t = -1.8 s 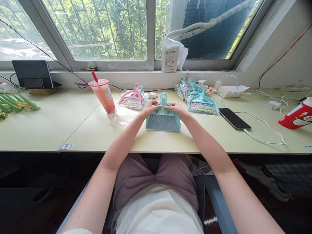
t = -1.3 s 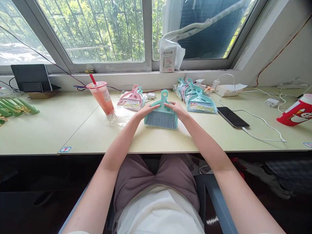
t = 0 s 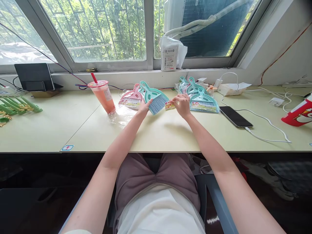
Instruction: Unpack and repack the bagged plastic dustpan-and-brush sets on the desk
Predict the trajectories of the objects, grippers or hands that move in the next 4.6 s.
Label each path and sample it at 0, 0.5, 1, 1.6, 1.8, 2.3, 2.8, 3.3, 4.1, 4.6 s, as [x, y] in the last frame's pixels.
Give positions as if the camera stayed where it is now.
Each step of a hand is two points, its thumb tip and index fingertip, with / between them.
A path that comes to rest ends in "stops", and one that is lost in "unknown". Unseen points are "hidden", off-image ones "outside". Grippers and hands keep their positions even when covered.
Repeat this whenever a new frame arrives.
teal dustpan-and-brush set: [154, 99] [167, 104] [167, 103] [162, 97] [161, 96] [162, 98] [160, 97] [161, 98] [167, 96] [168, 98]
colorful paper label card: [170, 106] [163, 114] [164, 112] [165, 103] [166, 102] [166, 103] [164, 103] [166, 102] [171, 99] [171, 102]
clear plastic bag: [123, 116] [123, 116] [123, 116] [123, 116] [123, 116] [123, 116] [123, 116] [123, 116] [128, 111] [136, 98]
left hand: [153, 97]/[149, 96] [163, 104]/[163, 102] [165, 107]/[164, 102] [159, 101]/[155, 93] [158, 100]/[154, 92] [160, 104]/[156, 94] [159, 103]/[156, 95] [160, 103]/[157, 95] [129, 121]/[132, 121] [133, 104]/[139, 101]
right hand: [170, 99]/[171, 102] [160, 107]/[163, 111] [164, 106]/[165, 101] [175, 97]/[178, 90] [172, 101]/[179, 91] [174, 100]/[177, 97] [169, 101]/[169, 100] [167, 104]/[167, 102] [171, 102]/[173, 99] [172, 104]/[174, 102]

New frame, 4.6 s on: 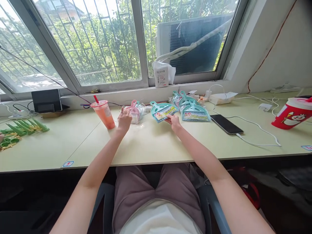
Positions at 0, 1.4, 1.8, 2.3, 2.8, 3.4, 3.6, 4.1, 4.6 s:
teal dustpan-and-brush set: [163, 111] [154, 113] [158, 111] [155, 111] [154, 107] [156, 106] [156, 106] [160, 107] [157, 110]
colorful paper label card: [165, 114] [159, 115] [163, 113] [159, 114] [159, 111] [160, 110] [160, 111] [165, 112] [161, 116]
clear plastic bag: [133, 113] [134, 104] [136, 103] [139, 98] [144, 94] [151, 100] [152, 101] [159, 103] [156, 107]
left hand: [131, 118]/[137, 115] [133, 112]/[135, 111] [136, 111]/[140, 111] [143, 112]/[145, 113] [136, 103]/[138, 100] [153, 113]/[154, 107] [153, 116]/[152, 108] [159, 125]/[164, 119] [154, 113]/[152, 109]
right hand: [167, 115]/[168, 114] [160, 117]/[161, 115] [162, 115]/[164, 113] [159, 116]/[161, 114] [160, 114]/[161, 112] [160, 113]/[163, 112] [160, 113]/[162, 112] [168, 109]/[169, 108] [164, 111]/[166, 111]

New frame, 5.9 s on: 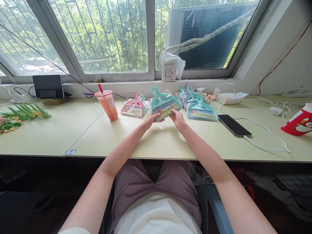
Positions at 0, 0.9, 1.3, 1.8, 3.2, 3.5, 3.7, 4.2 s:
teal dustpan-and-brush set: [164, 105] [157, 103] [160, 105] [162, 104] [163, 103] [161, 102] [158, 102] [165, 103]
colorful paper label card: [166, 112] [159, 107] [162, 111] [163, 111] [163, 112] [161, 110] [158, 111] [166, 112]
clear plastic bag: [164, 105] [157, 103] [160, 105] [162, 104] [163, 104] [161, 103] [158, 103] [165, 104]
left hand: [162, 114]/[162, 111] [150, 110]/[150, 107] [154, 113]/[156, 113] [157, 114]/[158, 113] [158, 110]/[154, 107] [157, 109]/[152, 105] [151, 107]/[149, 106] [156, 108]/[153, 111]
right hand: [171, 110]/[172, 108] [171, 107]/[170, 101] [173, 104]/[173, 106] unknown

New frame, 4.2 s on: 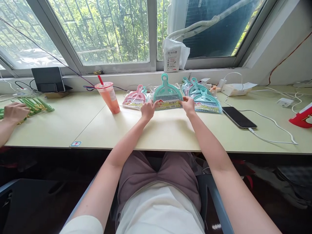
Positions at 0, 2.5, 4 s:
teal dustpan-and-brush set: [167, 95] [170, 103] [176, 105]
clear plastic bag: [167, 96] [170, 103] [177, 105]
bagged pink dustpan-and-brush set: [135, 99] [136, 99] [151, 93]
left hand: [158, 100]/[155, 103] [132, 105]/[124, 99] [145, 104]/[144, 101]
right hand: [178, 99]/[180, 98] [160, 111]/[160, 108] [160, 103]/[162, 99]

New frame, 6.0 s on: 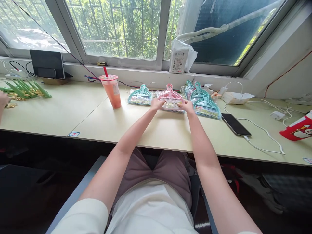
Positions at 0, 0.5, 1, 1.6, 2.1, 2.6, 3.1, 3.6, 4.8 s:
bagged teal dustpan-and-brush set: [141, 96] [141, 96] [141, 96] [141, 96] [141, 96] [143, 97] [143, 96] [143, 93] [159, 91]
left hand: [166, 102]/[163, 101] [167, 104]/[161, 100] [166, 104]/[164, 102] [164, 106]/[158, 99] [135, 98]/[128, 93] [133, 102]/[128, 99] [134, 101]/[128, 99] [134, 96]/[131, 94] [150, 95]/[149, 96]
right hand: [176, 104]/[179, 104] [177, 107]/[182, 104] [180, 108]/[184, 101] [181, 107]/[184, 101] [175, 100]/[174, 93] [161, 108]/[157, 108] [161, 109]/[156, 109] [160, 108]/[155, 107] [163, 101]/[164, 94]

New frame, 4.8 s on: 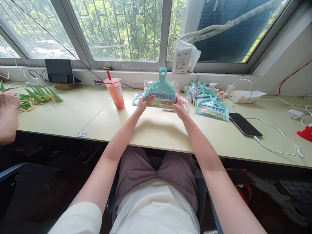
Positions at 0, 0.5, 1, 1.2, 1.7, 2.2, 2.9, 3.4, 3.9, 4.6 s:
bagged teal dustpan-and-brush set: [160, 92] [162, 91] [164, 92] [163, 93] [166, 93] [177, 99] [176, 100] [161, 91] [145, 94] [144, 95]
right hand: [166, 101]/[167, 94] [168, 100]/[169, 95] [165, 100]/[177, 95] [165, 100]/[176, 95] [175, 99]/[177, 94] [185, 103]/[190, 99] [179, 104]/[184, 102] [166, 97]/[169, 93] [151, 100]/[155, 97] [150, 100]/[154, 98]

